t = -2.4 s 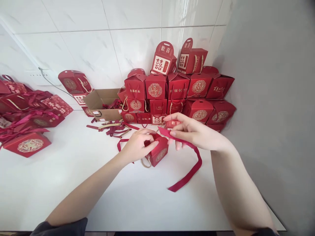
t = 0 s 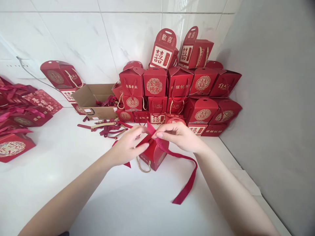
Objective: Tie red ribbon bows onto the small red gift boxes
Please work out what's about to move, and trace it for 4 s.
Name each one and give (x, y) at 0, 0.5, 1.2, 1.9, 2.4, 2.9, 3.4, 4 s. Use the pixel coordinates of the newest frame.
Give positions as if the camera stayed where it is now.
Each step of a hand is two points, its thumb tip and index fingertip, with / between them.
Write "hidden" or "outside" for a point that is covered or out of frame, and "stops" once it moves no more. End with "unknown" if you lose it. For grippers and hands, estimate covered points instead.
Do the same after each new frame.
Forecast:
red satin ribbon: (172, 153) (171, 158) (172, 160) (174, 160) (164, 150) (167, 151) (162, 152) (156, 142)
left hand: (149, 144)/(152, 137) (147, 141)/(147, 144) (146, 135)/(145, 138) (146, 136)/(147, 138) (137, 128)/(135, 133) (134, 134)/(136, 130) (145, 149)/(139, 151) (129, 139)/(126, 148)
right hand: (158, 135)/(153, 140) (151, 138)/(152, 147) (149, 140)/(153, 149) (152, 144)/(150, 149) (158, 141)/(154, 141) (168, 156)/(185, 158) (168, 158)/(169, 155) (183, 124)/(182, 122)

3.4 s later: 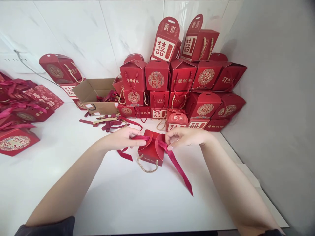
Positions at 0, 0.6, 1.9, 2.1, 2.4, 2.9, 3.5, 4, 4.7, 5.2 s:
red satin ribbon: (164, 146) (158, 136) (156, 114) (155, 111) (157, 110) (156, 111) (158, 112) (169, 111) (157, 111) (164, 114)
small red gift box with rope handle: (152, 148) (151, 148) (150, 150) (150, 150) (150, 150) (150, 150) (150, 150) (154, 151) (157, 152) (158, 153)
left hand: (147, 143)/(141, 144) (131, 133)/(128, 142) (159, 115)/(159, 116) (158, 114)/(156, 117) (161, 117)/(154, 121) (160, 116)/(153, 114) (162, 120)/(156, 118) (151, 153)/(163, 137) (155, 148)/(160, 147) (159, 146)/(163, 145)
right hand: (169, 151)/(171, 148) (186, 118)/(184, 116) (164, 102)/(169, 97) (163, 102)/(170, 97) (160, 104)/(167, 99) (161, 101)/(163, 99) (160, 105)/(159, 110) (187, 92)/(183, 96) (163, 98)/(162, 104) (175, 95)/(170, 103)

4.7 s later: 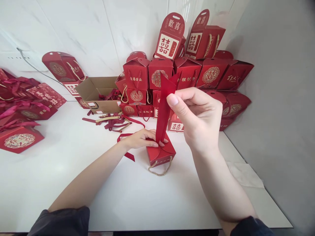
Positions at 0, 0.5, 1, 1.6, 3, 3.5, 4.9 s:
red satin ribbon: (164, 110) (171, 114) (164, 136) (164, 135) (143, 162) (160, 144) (163, 147)
right hand: (171, 97)/(170, 103) (184, 95)/(177, 103) (170, 135)/(168, 140) (164, 135)/(161, 138) (147, 151)/(142, 146) (168, 140)/(170, 139) (173, 151)/(166, 149)

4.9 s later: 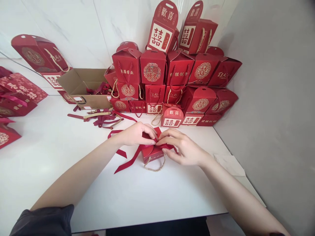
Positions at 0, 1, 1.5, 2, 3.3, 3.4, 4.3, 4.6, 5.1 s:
red satin ribbon: (155, 144) (157, 138) (157, 139) (157, 139) (163, 139) (161, 135) (160, 138) stops
small red gift box with rope handle: (153, 150) (154, 148) (154, 149) (154, 149) (157, 149) (159, 145) stops
left hand: (156, 144)/(156, 144) (152, 137)/(155, 139) (152, 138)/(155, 139) (153, 138)/(155, 140) (154, 139)/(156, 140) (153, 136)/(155, 137) (154, 139)/(157, 139) (155, 141)/(152, 138) (151, 142)/(145, 138)
right hand: (164, 146)/(158, 145) (161, 137)/(158, 134) (164, 137)/(160, 133) (161, 138)/(157, 133) (172, 128)/(174, 132) (173, 128)/(174, 132) (163, 136)/(168, 143) (165, 136)/(170, 141) (170, 136)/(175, 141)

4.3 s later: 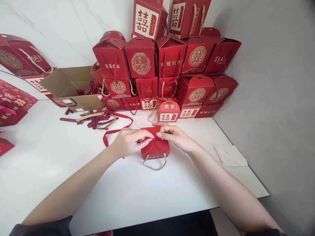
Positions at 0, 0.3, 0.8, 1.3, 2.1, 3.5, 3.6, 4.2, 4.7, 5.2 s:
red satin ribbon: (155, 136) (154, 138) (153, 138) (154, 139) (153, 141) (151, 139) (150, 139) (149, 138) (150, 138) (148, 142)
left hand: (148, 138)/(151, 138) (149, 140)/(146, 137) (145, 141)/(139, 138) (145, 142)/(139, 147) (136, 149)/(135, 153) (151, 144)/(154, 138) (152, 144)/(156, 139) (153, 139)/(149, 137) (148, 140)/(143, 136) (142, 154)/(130, 157)
right hand: (157, 134)/(163, 141) (160, 134)/(166, 139) (165, 134)/(171, 138) (164, 132)/(174, 141) (167, 136)/(174, 140) (158, 141)/(151, 139) (155, 140)/(148, 139) (155, 134)/(153, 136) (155, 134)/(154, 137) (159, 139)/(163, 139)

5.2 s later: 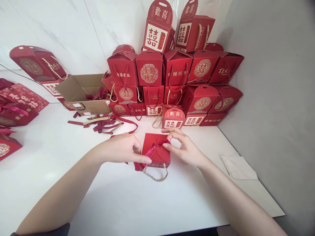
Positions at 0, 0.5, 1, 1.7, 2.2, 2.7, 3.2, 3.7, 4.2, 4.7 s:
left hand: (149, 160)/(136, 162) (147, 147)/(141, 149) (139, 150)/(137, 153) (154, 144)/(154, 144) (156, 147)/(158, 142) (156, 147)/(157, 146) (156, 150)/(157, 144) (156, 149)/(157, 143) (156, 150)/(157, 144) (156, 151)/(160, 145)
right hand: (165, 145)/(170, 145) (170, 141)/(170, 135) (169, 144)/(170, 141) (167, 144)/(168, 141) (167, 149)/(166, 151) (159, 146)/(150, 139) (160, 143)/(164, 146) (168, 136)/(173, 148) (167, 146)/(166, 149) (158, 147)/(151, 143)

